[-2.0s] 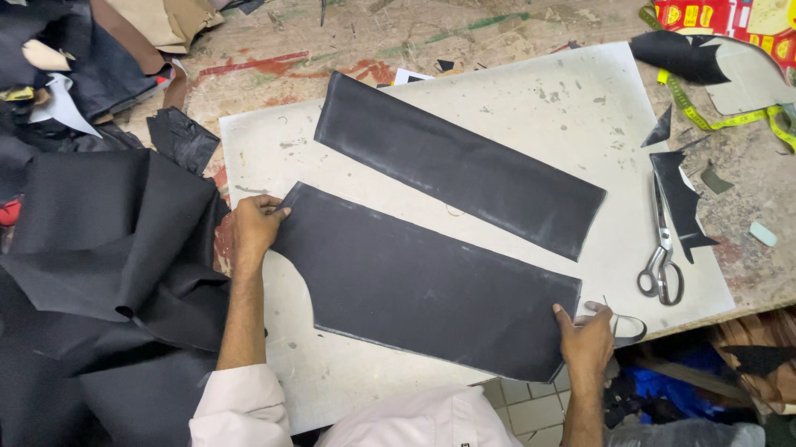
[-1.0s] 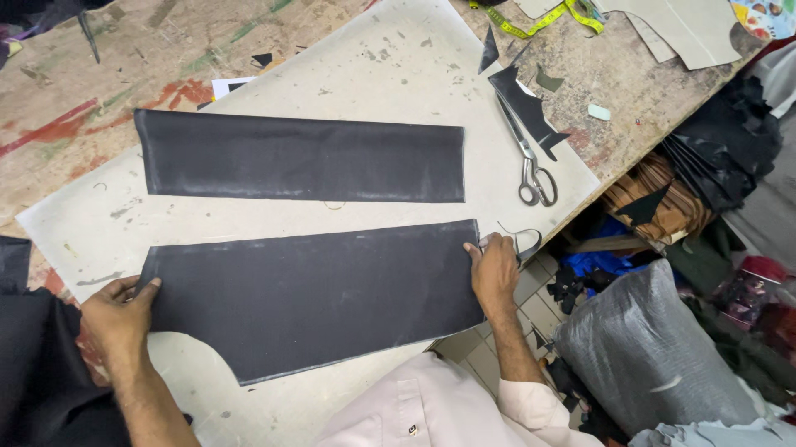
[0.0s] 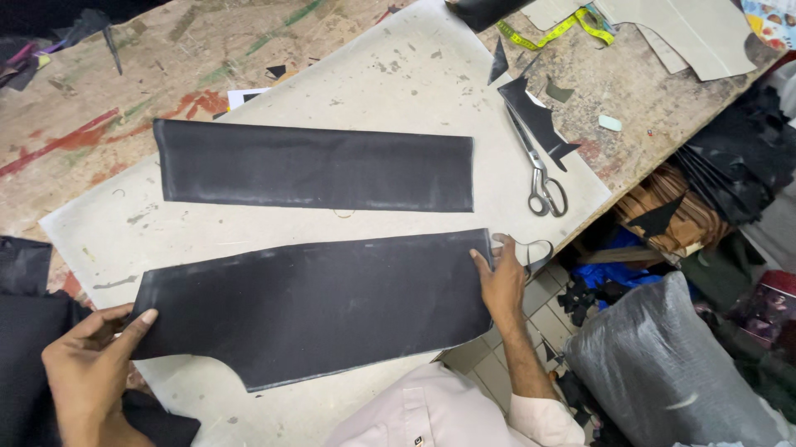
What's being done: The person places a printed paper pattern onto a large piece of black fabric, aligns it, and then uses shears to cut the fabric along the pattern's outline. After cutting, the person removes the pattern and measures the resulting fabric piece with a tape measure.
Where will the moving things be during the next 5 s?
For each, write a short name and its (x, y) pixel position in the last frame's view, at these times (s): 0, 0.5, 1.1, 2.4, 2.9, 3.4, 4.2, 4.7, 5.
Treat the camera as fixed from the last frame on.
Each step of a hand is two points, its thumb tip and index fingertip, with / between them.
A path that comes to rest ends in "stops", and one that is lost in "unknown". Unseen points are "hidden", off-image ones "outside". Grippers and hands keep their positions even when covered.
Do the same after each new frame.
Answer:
black fabric panel with curved cutout: (317, 307) (317, 258) (311, 259) (316, 264) (331, 259) (344, 251) (340, 248) (340, 249) (337, 258)
thin silver marking pen: (495, 252) (480, 224) (437, 256) hidden hidden (481, 208) (480, 212) (480, 217) (476, 212)
left hand: (148, 319)/(134, 311) (143, 224)/(128, 216) (161, 223)/(145, 219) (166, 223)/(150, 220) (171, 215)/(156, 210) (187, 220)/(178, 206) (168, 197)/(147, 196) (274, 215)/(240, 173) (273, 203)/(220, 167)
right hand: (477, 253)/(491, 248) (467, 220)/(474, 225) (438, 252)/(441, 253) (465, 228)/(469, 223) (470, 226)/(473, 215) (470, 217)/(467, 201) (471, 215)/(469, 202) (472, 219)/(467, 202) (471, 223)/(468, 206)

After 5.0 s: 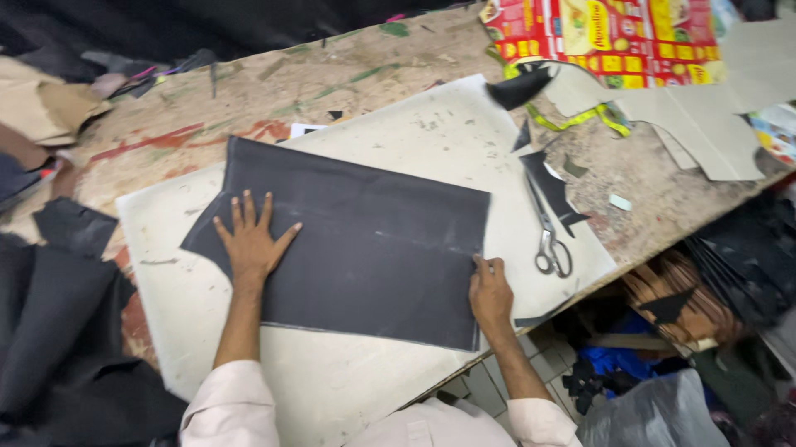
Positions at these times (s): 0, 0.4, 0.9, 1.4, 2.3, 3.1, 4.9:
black fabric panel with curved cutout: (348, 282) (361, 262) stops
yellow tape measure: (575, 119) (575, 119) (585, 112) (599, 203) (513, 151) (420, 160) (352, 237)
thin silver marking pen: (483, 264) (549, 220) hidden hidden hidden hidden hidden
left hand: (304, 222)/(267, 185) (324, 226)/(286, 194) (517, 320)/(525, 303) (564, 317)/(535, 297) (502, 279)/(496, 265) (321, 276)/(316, 269) (297, 367)/(300, 370)
right hand: (477, 274)/(476, 257) (538, 225)/(540, 202) (565, 123)/(568, 104) (575, 287)/(567, 278) (518, 263)/(480, 254) (322, 224)/(323, 220) unknown

